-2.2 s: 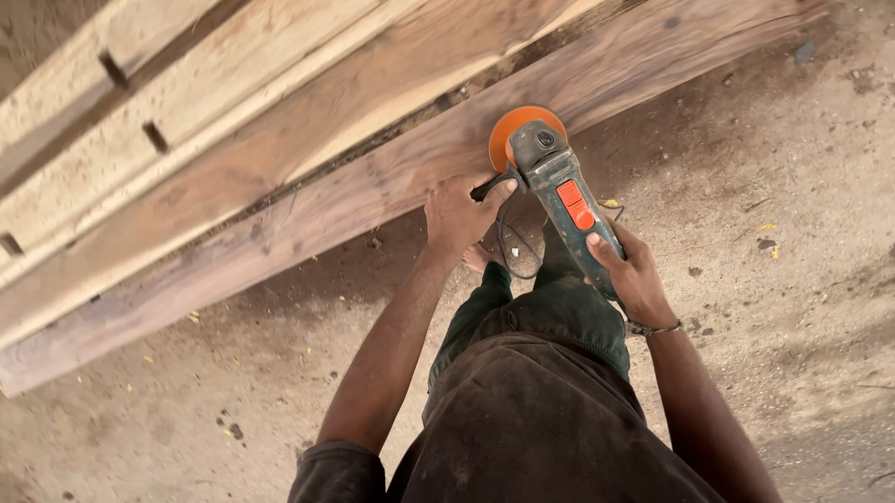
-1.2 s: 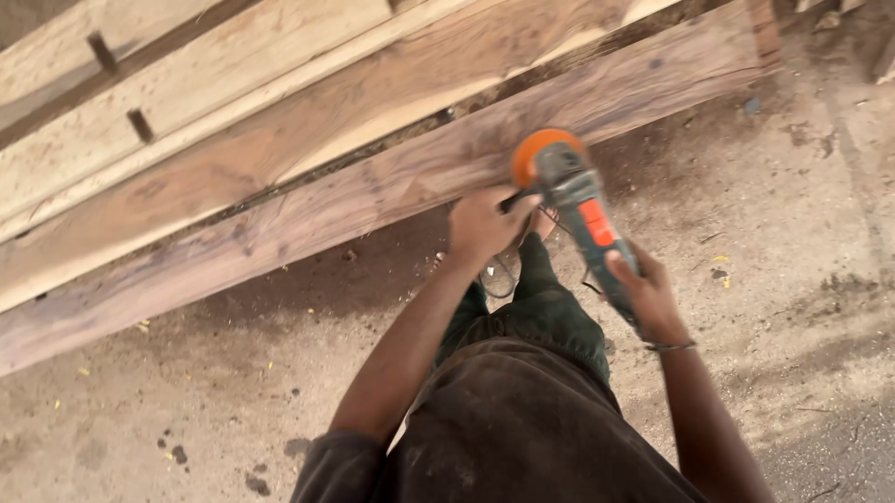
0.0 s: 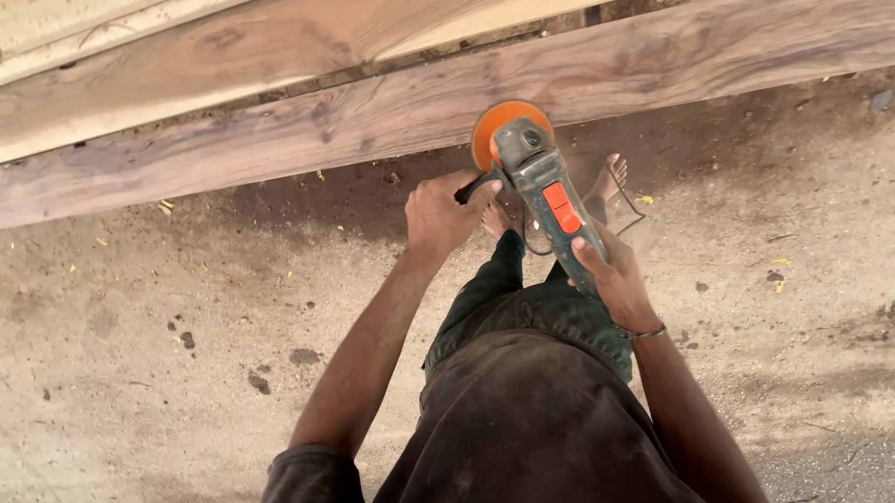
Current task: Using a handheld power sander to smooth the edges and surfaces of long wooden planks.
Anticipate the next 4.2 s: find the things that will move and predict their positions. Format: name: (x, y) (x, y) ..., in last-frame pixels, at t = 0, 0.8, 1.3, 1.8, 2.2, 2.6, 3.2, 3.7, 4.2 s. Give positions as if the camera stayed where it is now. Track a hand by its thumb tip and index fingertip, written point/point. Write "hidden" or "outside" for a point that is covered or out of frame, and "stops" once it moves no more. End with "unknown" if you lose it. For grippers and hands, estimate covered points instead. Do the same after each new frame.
handheld power sander with orange disc: (543, 187) (477, 188) (613, 193) (437, 190) (604, 176) (731, 169) outside outside (788, 169)
left hand: (499, 187)/(484, 182) (434, 208)/(424, 199) (551, 194)/(541, 186) (402, 216)/(399, 209) (552, 189)/(539, 179) (672, 178)/(652, 164) outside/(882, 169) outside/(864, 190) (612, 128)/(624, 114)
right hand: (576, 237)/(570, 216) (517, 242)/(524, 205) (640, 247)/(647, 221) (488, 232)/(498, 193) (649, 228)/(657, 187) (774, 233)/(788, 191) outside outside/(878, 254) (750, 238)/(749, 215)

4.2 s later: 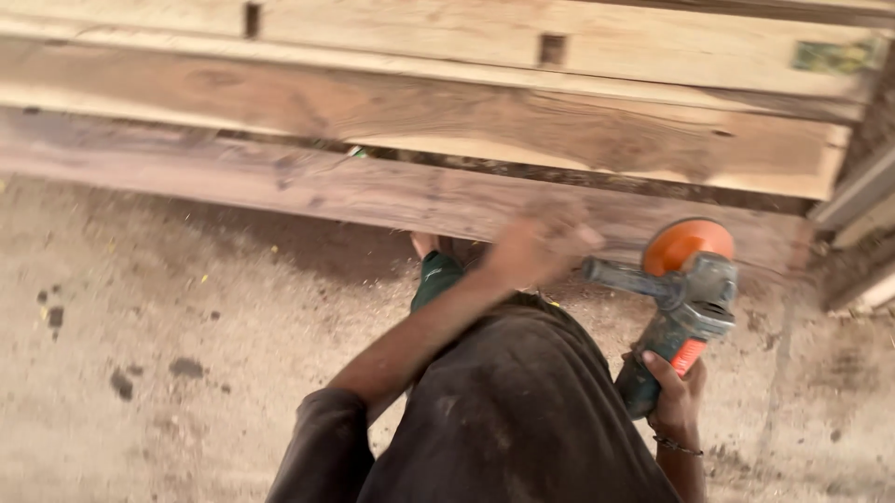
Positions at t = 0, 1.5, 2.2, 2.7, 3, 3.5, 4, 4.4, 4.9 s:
handheld power sander with orange disc: (682, 310) (619, 328) (588, 328) (623, 324) (605, 299) (615, 278) (616, 281) (620, 275) (461, 221)
long dark pinkish-brown wooden plank: (385, 193) (385, 193) (398, 222) (408, 245) (415, 259) (430, 253) (424, 227) (413, 196) (355, 164)
left hand: (567, 241)/(578, 233) (386, 242)/(367, 217) unknown
right hand: (648, 356)/(650, 337) (577, 358)/(577, 343) (549, 358)/(567, 343) (578, 353)/(593, 336) (563, 335)/(574, 319) (575, 317)/(587, 297) (572, 323)/(590, 303) (590, 322)/(588, 304) (478, 256)/(502, 256)

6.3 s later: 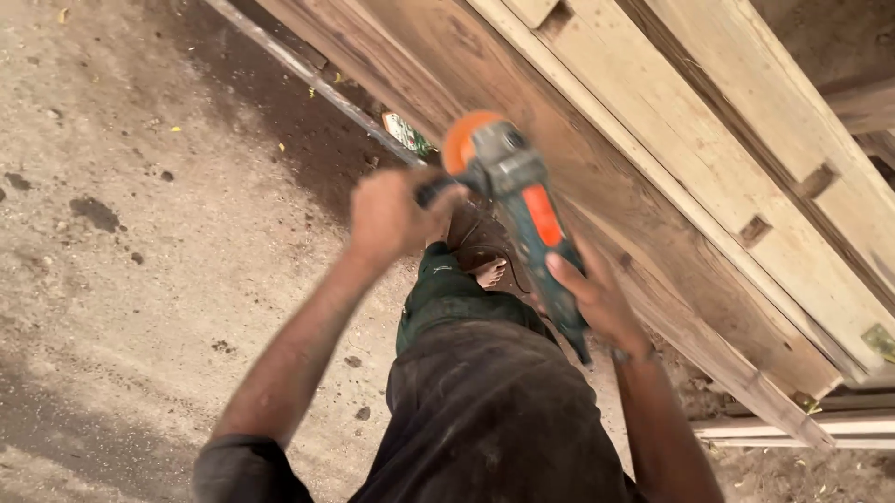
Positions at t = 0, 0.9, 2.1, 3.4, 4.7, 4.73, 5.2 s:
handheld power sander with orange disc: (520, 203) (583, 256) (582, 264) (743, 445) (705, 428) (708, 432) (759, 493)
left hand: (463, 195)/(444, 177) (520, 249)/(505, 240) (522, 255)/(506, 237) (724, 424)/(707, 406) (683, 416)/(670, 391) (688, 420)/(675, 395) (749, 481)/(737, 453)
right hand: (550, 257)/(551, 210) (617, 325)/(622, 275) (616, 331)/(623, 282) outside/(742, 467) (710, 497)/(715, 460) (712, 500)/(717, 464) outside

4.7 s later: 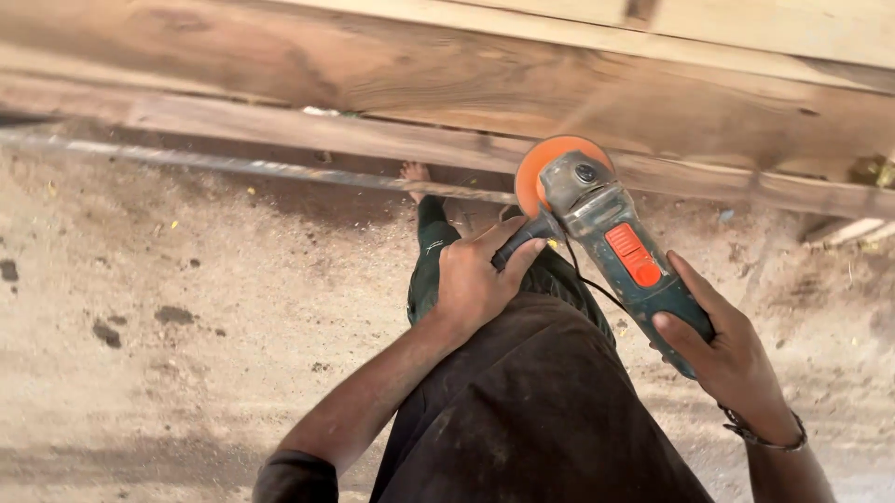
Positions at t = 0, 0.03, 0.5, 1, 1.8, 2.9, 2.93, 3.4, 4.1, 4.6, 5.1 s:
handheld power sander with orange disc: (610, 235) (618, 237) (770, 271) (712, 242) (666, 219) (854, 302) (863, 306) (762, 289) (848, 304) (885, 330) outside
left hand: (540, 243)/(525, 219) (549, 245)/(533, 221) (708, 271)/(688, 239) (655, 250)/(641, 221) (599, 233)/(581, 210) (817, 288)/(793, 263) (823, 289)/(799, 264) (733, 288)/(722, 265) (805, 293)/(792, 268) (850, 308)/(832, 284) (849, 278)/(835, 259)
right hand: (660, 317)/(677, 261) (668, 319)/(686, 263) (797, 361)/(815, 307) (745, 321)/(754, 267) (717, 301)/(724, 244) (856, 387)/(867, 344) (858, 387)/(867, 343) (785, 377)/(771, 326) (851, 397)/(858, 350) (866, 407)/(872, 368) (888, 371)/(893, 338)

